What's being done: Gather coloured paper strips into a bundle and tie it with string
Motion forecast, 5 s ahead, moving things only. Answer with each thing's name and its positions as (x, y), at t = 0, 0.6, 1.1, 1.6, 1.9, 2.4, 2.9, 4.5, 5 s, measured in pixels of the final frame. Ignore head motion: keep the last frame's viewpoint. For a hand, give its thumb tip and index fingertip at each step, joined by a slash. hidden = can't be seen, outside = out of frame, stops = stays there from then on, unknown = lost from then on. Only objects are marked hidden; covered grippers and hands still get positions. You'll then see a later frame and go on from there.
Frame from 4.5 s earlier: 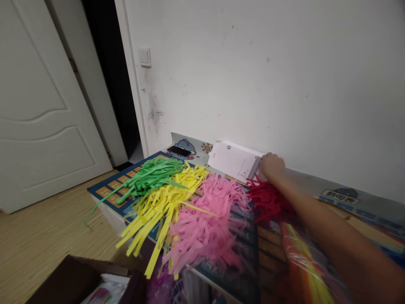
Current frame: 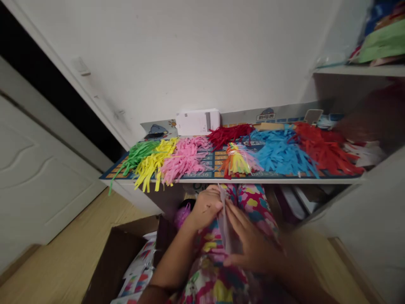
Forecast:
white card packaging sleeve: (225, 221) (217, 229) (217, 207) (214, 222) (249, 230) (260, 211) (264, 214) (247, 214) (239, 216)
left hand: (221, 201)/(218, 216) (191, 224)/(190, 225) (200, 222)/(207, 226) (209, 235)/(217, 240) (241, 239)/(247, 249) (248, 209)/(235, 184) (261, 233)/(245, 198) (233, 219)/(233, 223) (214, 216)/(210, 220)
right hand: (223, 265)/(227, 207) (207, 262)/(198, 246) (204, 224)/(205, 222) (298, 220)/(298, 198) (267, 256)/(262, 247) (283, 228)/(281, 224) (280, 214)/(287, 219) unknown

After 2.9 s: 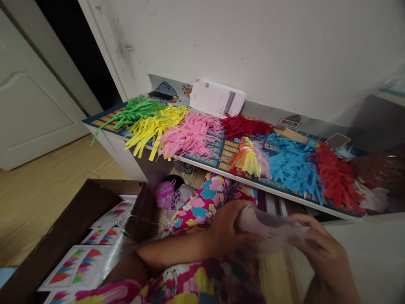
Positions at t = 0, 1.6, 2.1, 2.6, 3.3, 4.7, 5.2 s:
white card packaging sleeve: (269, 228) (262, 228) (243, 223) (230, 226) (229, 228) (259, 241) (215, 232)
left hand: (262, 248)/(251, 204) (240, 227)/(236, 229) (213, 212)/(207, 215) (201, 213)/(192, 214) (199, 214)/(193, 217) (229, 231)/(220, 233) (173, 224)/(176, 223)

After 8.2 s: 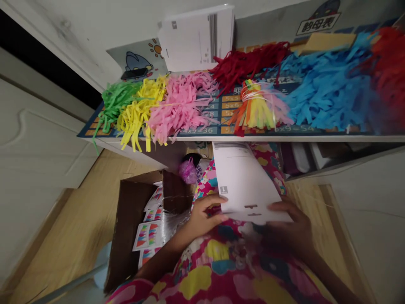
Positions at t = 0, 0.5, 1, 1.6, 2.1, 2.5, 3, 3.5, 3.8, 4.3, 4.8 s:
white card packaging sleeve: (246, 184) (237, 169) (236, 171) (232, 169) (228, 169) (227, 168) (223, 170) (223, 170) (221, 170) (199, 178) (165, 212)
left hand: (227, 218)/(226, 202) (231, 197)/(228, 198) (232, 198)/(226, 192) (232, 199)/(225, 191) (229, 198)/(222, 193) (232, 201)/(220, 194) (228, 202)/(214, 195) (225, 199)/(214, 195) (222, 198)/(213, 195) (200, 206)/(200, 206) (156, 236)/(137, 256)
right hand: (264, 217)/(268, 210) (248, 195)/(252, 201) (246, 191)/(253, 198) (243, 186)/(251, 190) (239, 188)/(248, 189) (237, 187)/(247, 187) (238, 194)/(245, 189) (238, 192)/(246, 184) (240, 189)/(246, 183) (216, 200)/(217, 205) (183, 199)/(187, 187)

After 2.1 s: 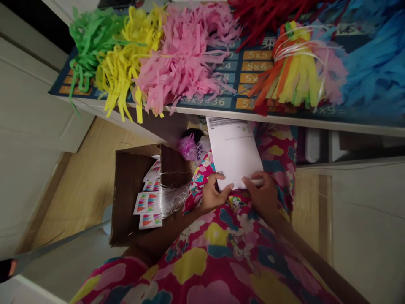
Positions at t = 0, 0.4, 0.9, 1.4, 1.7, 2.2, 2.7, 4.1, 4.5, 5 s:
white card packaging sleeve: (235, 153) (233, 152) (229, 154) (229, 154) (227, 154) (200, 161) (156, 205) (277, 178) (277, 181) (281, 180)
left hand: (231, 185)/(223, 179) (234, 188)/(221, 179) (230, 191)/(215, 181) (228, 188)/(214, 180) (225, 187)/(213, 181) (199, 195)/(198, 191) (143, 232)/(122, 250) (294, 137)/(283, 143) (299, 144)/(289, 149) (258, 150)/(251, 149)
right hand: (245, 176)/(253, 178) (243, 175)/(253, 176) (243, 184)/(251, 177) (243, 181)/(252, 172) (247, 179)/(252, 171) (218, 189)/(218, 192) (179, 194)/(185, 176) unknown

